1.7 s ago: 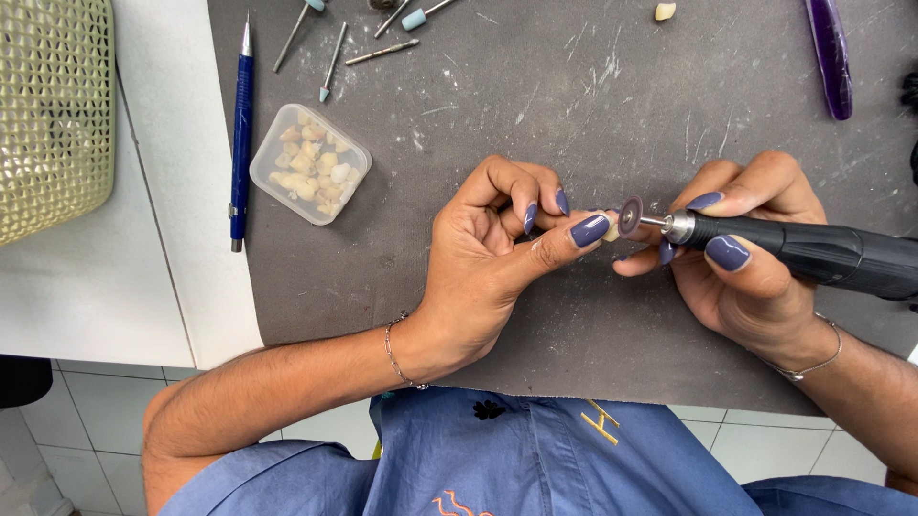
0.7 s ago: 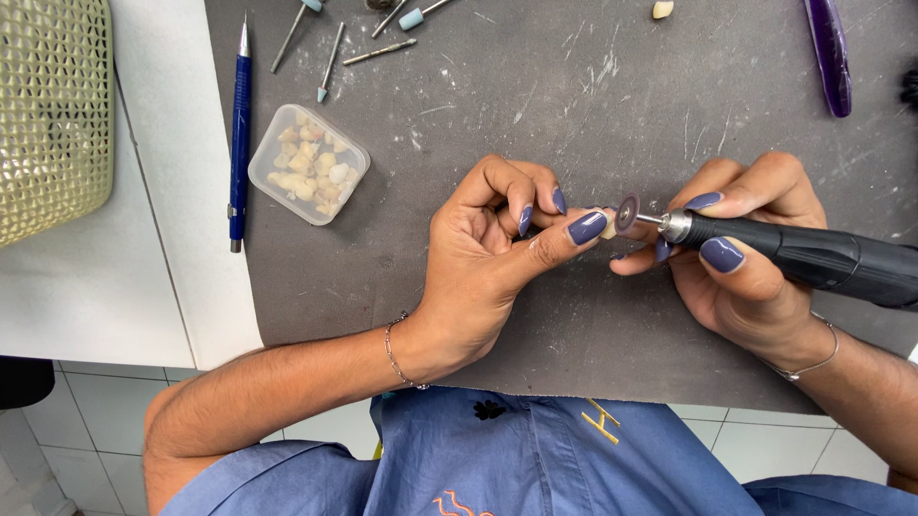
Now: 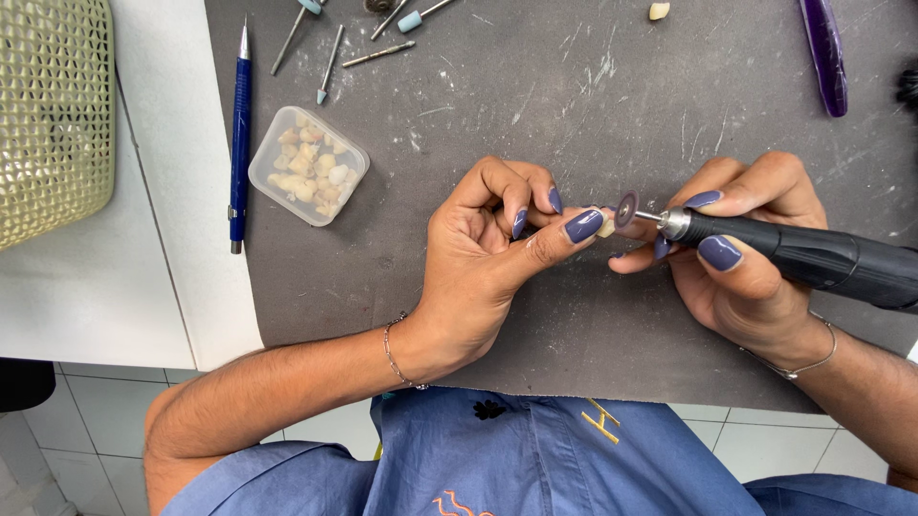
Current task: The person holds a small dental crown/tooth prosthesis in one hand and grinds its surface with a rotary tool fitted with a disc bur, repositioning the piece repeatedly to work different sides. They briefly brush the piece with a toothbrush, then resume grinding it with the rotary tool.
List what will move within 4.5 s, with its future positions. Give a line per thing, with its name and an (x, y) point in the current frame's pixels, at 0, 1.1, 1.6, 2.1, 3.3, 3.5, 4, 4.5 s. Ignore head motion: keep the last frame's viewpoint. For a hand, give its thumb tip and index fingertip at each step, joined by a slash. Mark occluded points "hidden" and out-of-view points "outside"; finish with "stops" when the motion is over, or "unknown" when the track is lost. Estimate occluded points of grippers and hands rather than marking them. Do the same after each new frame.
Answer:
small ivory dental crown prosthesis: (605, 222) (565, 241) (535, 277) hidden (544, 309) (540, 304) (516, 282) (489, 267)
black rotary tool with disc bur: (803, 254) (767, 238) (684, 288) (642, 330) (632, 365) (621, 360) (627, 349) (651, 288)
left hand: (572, 233)/(515, 223) (539, 246)/(524, 235) (521, 274)/(513, 233) (523, 291)/(515, 230) (512, 309)/(504, 276) (514, 306)/(506, 271) (497, 282)/(484, 258) (473, 267)/(460, 238)
right hand: (710, 240)/(714, 216) (728, 221)/(723, 199) (644, 275)/(662, 235) (568, 310)/(603, 277) (581, 332)/(594, 334) (559, 318)/(580, 330) (603, 339)/(605, 295) (607, 265)/(613, 242)

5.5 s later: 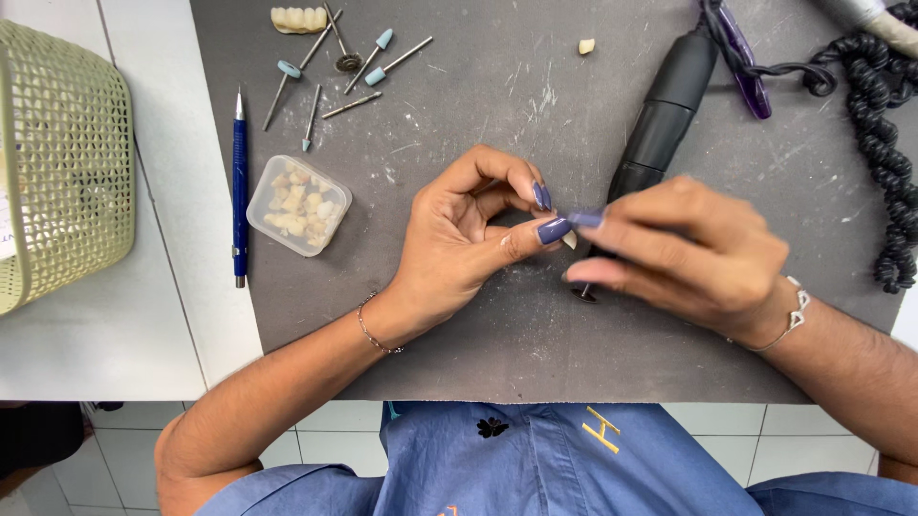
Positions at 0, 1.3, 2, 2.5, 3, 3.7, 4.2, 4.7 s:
small ivory dental crown prosthesis: (568, 236) (501, 131) hidden hidden hidden (514, 155) (496, 155) (505, 178)
purple toothbrush: (727, 32) outside (593, 134) (596, 149) (588, 155) (599, 166) (594, 160) (600, 168)
left hand: (545, 234)/(528, 197) (480, 124)/(513, 120) (494, 159)/(507, 116) (492, 155)/(490, 96) (501, 159)/(518, 124) (499, 167)/(514, 130) (477, 172)/(487, 140) (488, 194)/(487, 168)
right hand: (579, 264)/(598, 216) outside (627, 173)/(602, 134) (614, 185)/(593, 137) (619, 193)/(590, 165) (621, 197)/(596, 172) (618, 196)/(601, 154) (617, 200)/(608, 156)

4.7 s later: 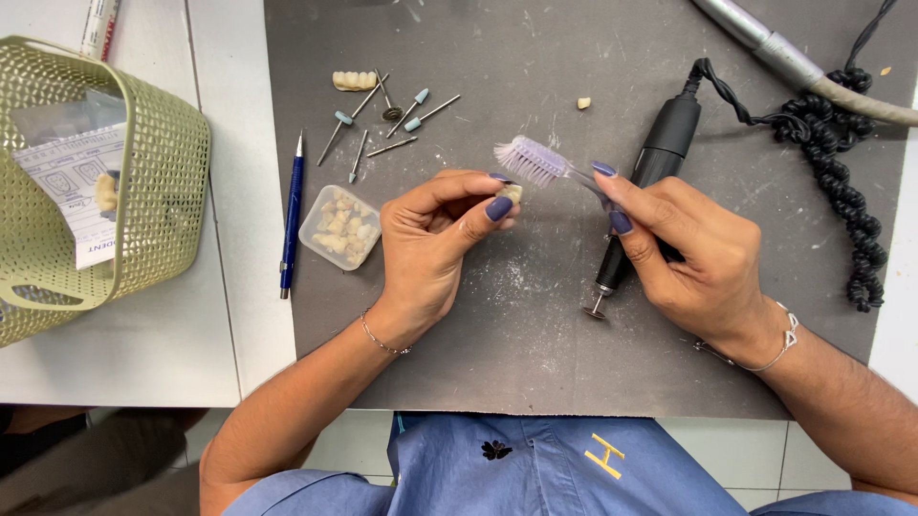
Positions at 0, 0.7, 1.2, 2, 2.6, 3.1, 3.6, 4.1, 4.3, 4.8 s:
small ivory dental crown prosthesis: (511, 195) (518, 187) (523, 182) (528, 198) (531, 200) (523, 195) (525, 201) (531, 190) (542, 201) (578, 254)
purple toothbrush: (600, 191) (594, 196) (587, 193) (600, 199) (604, 192) (595, 195) (675, 94) (702, 78) (706, 109) (706, 109)
left hand: (495, 210)/(494, 186) (491, 197)/(495, 164) (513, 201)/(518, 166) (506, 209)/(528, 187) (510, 206)/(534, 187) (501, 201)/(525, 182) (504, 205)/(524, 162) (516, 209)/(530, 171) (521, 211)/(538, 183) (552, 257)/(552, 222)
right hand: (616, 217)/(605, 174) (613, 225)/(603, 175) (613, 221)/(603, 184) (621, 236)/(609, 201) (627, 231)/(616, 196) (631, 222)/(607, 195) (704, 155)/(684, 89) (718, 172)/(693, 111) (617, 214)/(610, 183) (586, 268)/(585, 243)

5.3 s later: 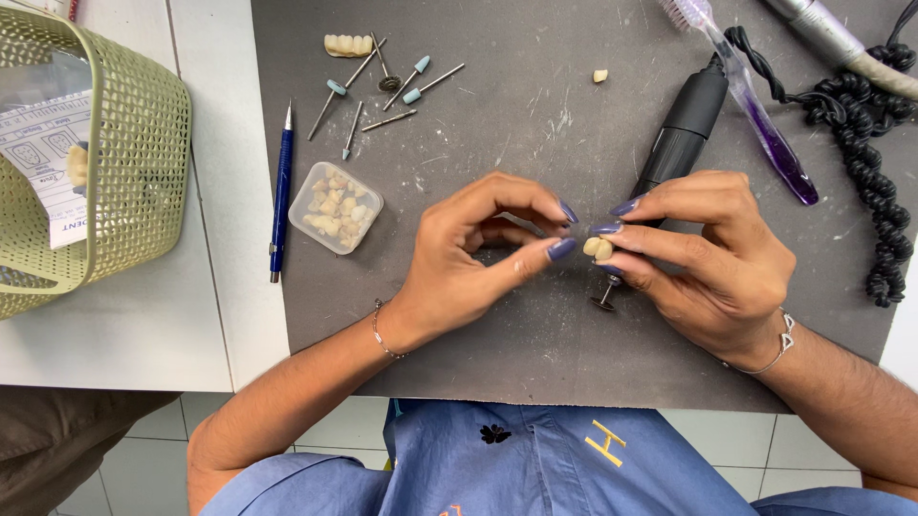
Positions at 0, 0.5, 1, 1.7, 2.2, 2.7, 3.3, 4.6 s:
small ivory dental crown prosthesis: (598, 248) (595, 260) (589, 257) (588, 236) (589, 259) (594, 262) (590, 277) (587, 279)
left hand: (551, 250)/(555, 212) (568, 272)/(571, 237) (558, 259)/(566, 240) (559, 249)/(564, 220) (564, 272)/(565, 252) (572, 280)/(570, 253) (567, 288)/(569, 265) (576, 287)/(581, 259)
right hand: (600, 259)/(619, 231) (599, 270)/(616, 241) (591, 272)/(609, 245) (616, 237)/(601, 224) (616, 264)/(603, 242) (619, 260)/(606, 248) (616, 269)/(602, 261) (611, 285)/(590, 274)

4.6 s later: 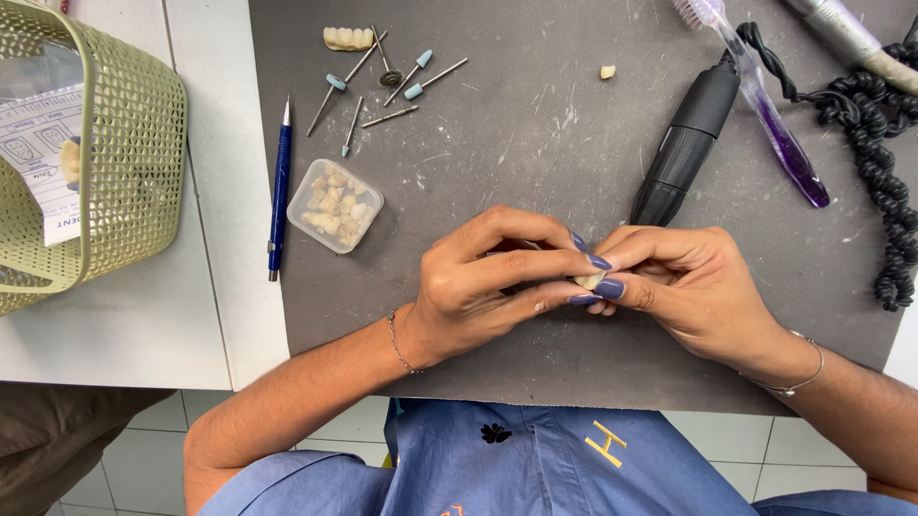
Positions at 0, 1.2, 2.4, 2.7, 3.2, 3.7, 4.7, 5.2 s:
small ivory dental crown prosthesis: (590, 280) (586, 279) (588, 285) (588, 291) (585, 292) (562, 251) (515, 165) (518, 186)
black rotary tool with disc bur: (676, 163) (676, 163) (676, 163) (676, 163) (676, 163) (676, 163) (804, 100) (796, 118)
left hand: (578, 288)/(584, 260) (573, 294)/(584, 262) (575, 305)/(585, 264) (581, 303)/(595, 272) (578, 305)/(591, 277) (527, 197)/(555, 164) (489, 175)/(534, 124) (518, 202)/(544, 155)
right hand: (614, 285)/(593, 274) (614, 290)/(590, 270) (615, 294)/(597, 279) (616, 297)/(596, 284) (615, 290)/(598, 285) (628, 207)/(687, 216) (843, 68)/(763, 160) (765, 122)/(743, 148)

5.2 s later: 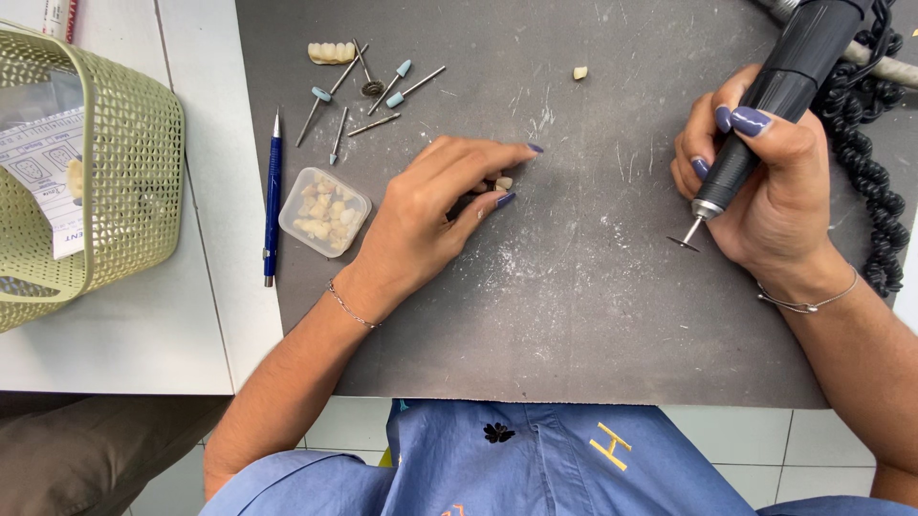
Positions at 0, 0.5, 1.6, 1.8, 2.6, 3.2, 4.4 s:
small ivory dental crown prosthesis: (502, 183) (487, 183) (528, 210) (533, 203) (553, 258) (549, 263) (556, 253)
black rotary tool with disc bur: (775, 100) (758, 112) (682, 114) (682, 114) (682, 114) (682, 114) (725, 88)
left hand: (505, 200)/(525, 151) (487, 169)/(488, 156) (507, 208)/(531, 180) (520, 225)/(534, 181) (536, 273)/(529, 249) (536, 276)/(528, 233) (538, 269)/(546, 232)
right hand: (747, 107)/(728, 135) (718, 128)/(710, 156) (658, 161)/(714, 139) (660, 160)/(715, 130) (658, 161)/(712, 139) (659, 162)/(713, 140) (719, 130)/(748, 53)

